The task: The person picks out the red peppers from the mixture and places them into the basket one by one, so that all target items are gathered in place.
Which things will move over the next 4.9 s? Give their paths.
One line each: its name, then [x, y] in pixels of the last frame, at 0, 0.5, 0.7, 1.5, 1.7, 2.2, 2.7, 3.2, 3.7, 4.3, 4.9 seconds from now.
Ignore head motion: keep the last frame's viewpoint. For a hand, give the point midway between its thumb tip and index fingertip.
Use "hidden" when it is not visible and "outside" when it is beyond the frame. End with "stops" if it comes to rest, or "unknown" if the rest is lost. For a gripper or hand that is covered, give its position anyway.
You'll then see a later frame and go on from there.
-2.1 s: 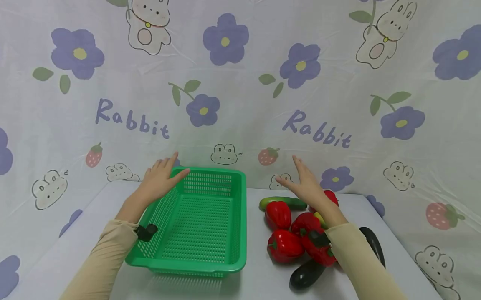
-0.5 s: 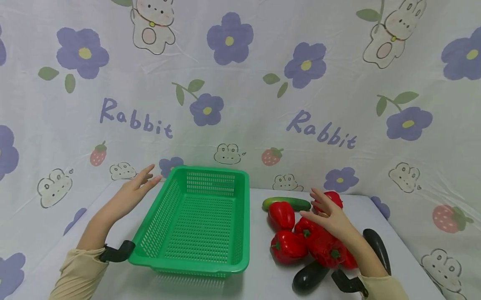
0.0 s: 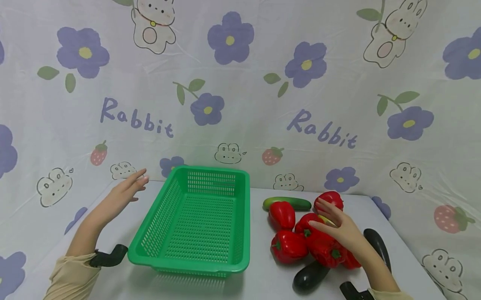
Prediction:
red bell pepper: [326, 249] [326, 249] [326, 249] [326, 249] [326, 249] [326, 249] [326, 249] [326, 249] [326, 249] [328, 246] [324, 233]
left hand: [159, 172] [156, 181] [155, 185] [156, 195] [157, 196] [157, 198] [159, 202] [160, 205] stops
right hand: [313, 203] [315, 211] [315, 213] [318, 219] [319, 221] [320, 226] [320, 230] [320, 230] [322, 230] [326, 227] [322, 217]

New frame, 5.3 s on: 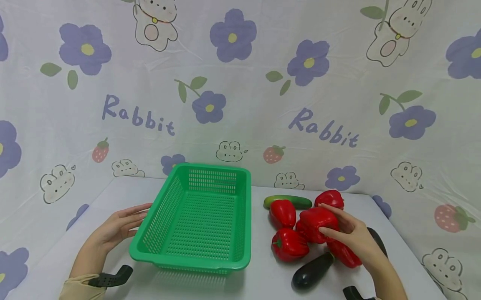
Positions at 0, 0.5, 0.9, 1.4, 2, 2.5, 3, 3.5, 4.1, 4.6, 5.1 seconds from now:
red bell pepper: [319, 224] [313, 218] [308, 212] [298, 205] [286, 198] [275, 192] [263, 185] [249, 182] [233, 184] [218, 184] [208, 191]
right hand: [319, 209] [314, 204] [308, 199] [299, 194] [288, 188] [278, 181] [267, 176] [255, 172] [239, 174] [225, 174] [216, 180]

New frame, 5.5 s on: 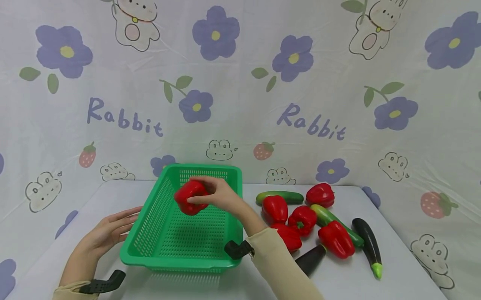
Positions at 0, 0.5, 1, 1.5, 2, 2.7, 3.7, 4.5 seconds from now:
red bell pepper: [192, 197] [184, 207] [176, 217] [172, 227] [175, 238] [179, 245] [188, 248] [187, 248]
right hand: [199, 185] [190, 194] [184, 203] [179, 213] [180, 222] [182, 230] [187, 230] [187, 219]

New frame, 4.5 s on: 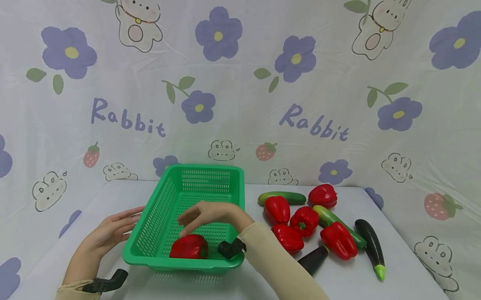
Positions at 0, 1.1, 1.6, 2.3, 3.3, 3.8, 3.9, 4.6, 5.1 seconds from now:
right hand: [190, 220] [206, 202] [221, 195] [243, 192] [278, 192] [295, 194] [299, 195] [322, 202] [331, 209]

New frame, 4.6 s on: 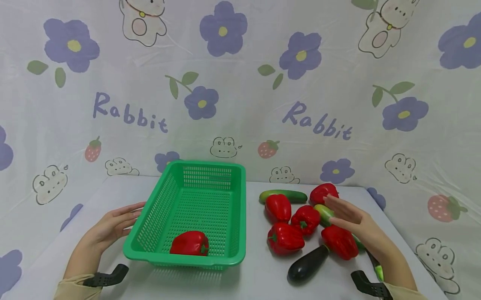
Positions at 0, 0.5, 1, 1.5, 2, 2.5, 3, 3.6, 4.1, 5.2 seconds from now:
red bell pepper: [340, 241] [340, 241] [340, 241] [340, 241] [338, 238] [339, 237] [337, 234] [336, 225] [332, 215] [302, 195]
right hand: [324, 201] [333, 209] [336, 215] [335, 217] [335, 221] [335, 221] [335, 218] [335, 211] [333, 201] [305, 184]

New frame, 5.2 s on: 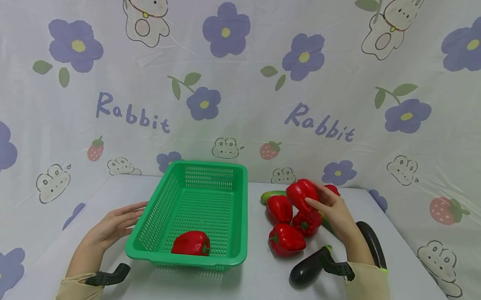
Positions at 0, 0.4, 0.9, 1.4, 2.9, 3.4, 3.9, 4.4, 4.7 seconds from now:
red bell pepper: [304, 197] [287, 191] [263, 185] [245, 182] [205, 192] [201, 199] [203, 204] [204, 209] [205, 216]
right hand: [306, 186] [291, 182] [269, 178] [252, 174] [213, 182] [208, 188] [209, 193] [210, 198] [211, 203]

